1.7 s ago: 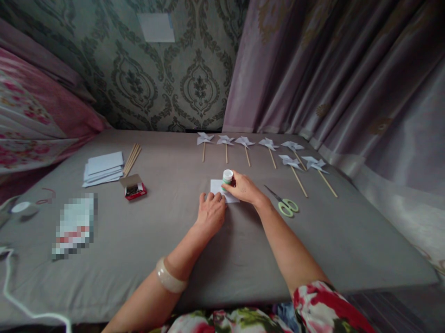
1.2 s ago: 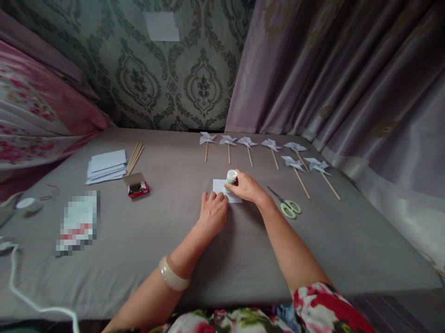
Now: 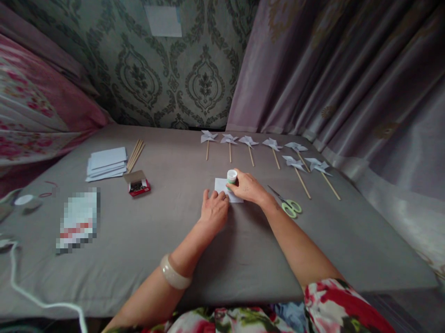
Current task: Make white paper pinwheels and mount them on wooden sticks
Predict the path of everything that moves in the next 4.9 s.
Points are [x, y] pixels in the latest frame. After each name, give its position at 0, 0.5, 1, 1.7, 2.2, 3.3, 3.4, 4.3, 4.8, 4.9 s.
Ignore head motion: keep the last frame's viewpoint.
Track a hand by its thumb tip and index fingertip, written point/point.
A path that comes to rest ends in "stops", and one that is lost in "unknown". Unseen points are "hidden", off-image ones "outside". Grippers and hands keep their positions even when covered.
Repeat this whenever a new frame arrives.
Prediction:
green and white glue stick: [232, 179] [241, 177] [231, 178] [236, 174] [232, 178] [232, 178] [232, 178] [231, 178] [252, 163] [256, 158]
right hand: [228, 185]/[229, 180] [236, 178]/[241, 176] [227, 183]/[229, 179] [231, 178]/[233, 176] [227, 182]/[232, 178] [228, 186]/[230, 181] [228, 187]/[229, 182] [227, 186]/[230, 179] [251, 156]/[248, 165] [256, 151]/[253, 159]

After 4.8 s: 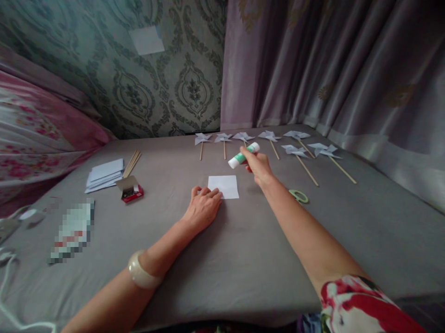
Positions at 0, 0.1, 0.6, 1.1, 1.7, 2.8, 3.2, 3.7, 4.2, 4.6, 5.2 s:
green and white glue stick: [243, 155] [247, 148] [212, 164] [202, 180] [192, 174] [152, 175] stops
white paper square (pinwheel sheet): [223, 187] [223, 187] [223, 187] [223, 187] [219, 190] [219, 190] [219, 190] [219, 190] [219, 190] [219, 189] [214, 194]
left hand: [220, 201]/[223, 202] [221, 201]/[222, 202] [209, 181]/[198, 166] [208, 185]/[204, 173] [196, 179]/[195, 172] [155, 174]/[151, 175] [154, 175]/[148, 177] [155, 175]/[147, 178] [155, 177]/[145, 179] [174, 175]/[175, 177] [204, 196]/[207, 196]
right hand: [241, 147]/[240, 158] [244, 140]/[244, 150] [213, 155]/[216, 163] [206, 171]/[201, 179] [222, 182]/[223, 187] [232, 188]/[233, 189] [222, 201]/[225, 198] [224, 199]/[224, 200] [223, 199]/[223, 202] [224, 198]/[225, 203] [227, 200]/[224, 203]

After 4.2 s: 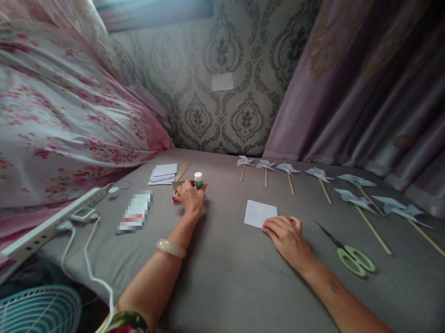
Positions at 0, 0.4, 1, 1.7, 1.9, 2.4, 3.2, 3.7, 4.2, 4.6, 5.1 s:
left hand: [203, 185]/[195, 184] [223, 189]/[223, 190] [245, 216]/[246, 217] [253, 232]/[250, 232] [255, 230]/[250, 232] [254, 228]/[252, 230] [253, 227]/[253, 226] [252, 226]/[258, 225] [253, 227]/[256, 225] [259, 233]/[257, 225] [259, 233]/[256, 224]
right hand: [264, 227]/[262, 230] [265, 226]/[263, 231] [267, 229]/[263, 231] [267, 227]/[265, 229] [265, 228]/[263, 229] [260, 223]/[260, 227] [260, 219]/[262, 223] [260, 219]/[262, 224] [260, 219]/[262, 224] [260, 219]/[262, 224] [267, 221]/[259, 216]

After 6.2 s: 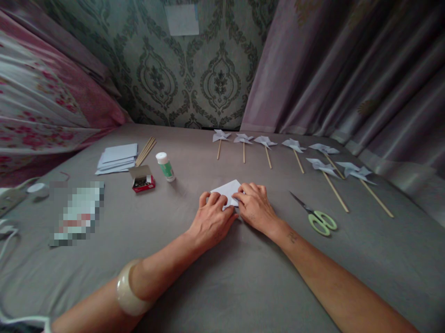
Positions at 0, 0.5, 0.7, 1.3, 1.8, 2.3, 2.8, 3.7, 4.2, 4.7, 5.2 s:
white paper square (pinwheel sheet): [230, 193] [233, 193] [235, 194] [239, 193] [229, 189] [229, 187] [232, 193] [230, 195] stops
left hand: [237, 215]/[233, 212] [236, 214]/[233, 215] [233, 211]/[229, 212] [240, 209]/[242, 209] [222, 200]/[227, 202] [222, 198]/[226, 199] [220, 199]/[226, 200] [227, 208]/[227, 210] [227, 208]/[229, 210] [227, 208]/[230, 209] [227, 209]/[233, 208]
right hand: [239, 199]/[232, 200] [242, 195]/[236, 195] [247, 184]/[248, 187] [258, 179]/[253, 184] [248, 193]/[243, 189] [243, 198]/[236, 197] [237, 205]/[236, 208] [234, 206]/[232, 209] [235, 201]/[235, 204] stops

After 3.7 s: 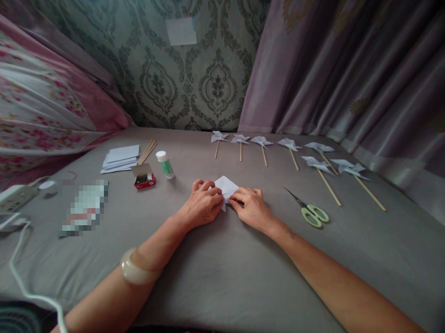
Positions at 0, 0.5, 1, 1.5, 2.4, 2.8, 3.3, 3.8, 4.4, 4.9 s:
right hand: [229, 201]/[228, 204] [230, 196]/[231, 200] [230, 194]/[231, 198] [230, 194]/[231, 197] [230, 194]/[232, 198] [229, 194]/[232, 198] [229, 194]/[231, 198] [230, 193]/[231, 196] [235, 198]/[226, 196] [231, 197]/[225, 198]

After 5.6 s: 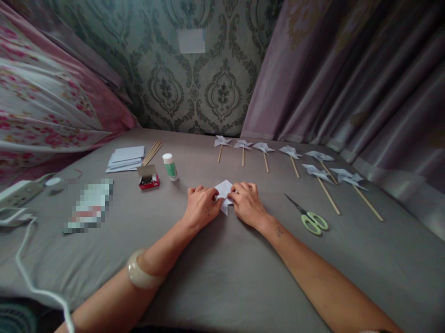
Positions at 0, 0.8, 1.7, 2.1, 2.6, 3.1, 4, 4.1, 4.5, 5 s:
left hand: [221, 199]/[219, 199] [212, 196]/[214, 193] [212, 186]/[217, 184] [224, 203]/[225, 208] [221, 210]/[225, 214] [223, 212]/[224, 218] [222, 211]/[226, 214] [222, 211]/[227, 212] [222, 211]/[230, 209] [222, 211]/[230, 209]
right hand: [233, 198]/[227, 201] [249, 194]/[239, 187] [231, 205]/[231, 206] [230, 206]/[230, 208] [231, 206]/[232, 209] [230, 201]/[231, 205] [228, 199]/[230, 201] stops

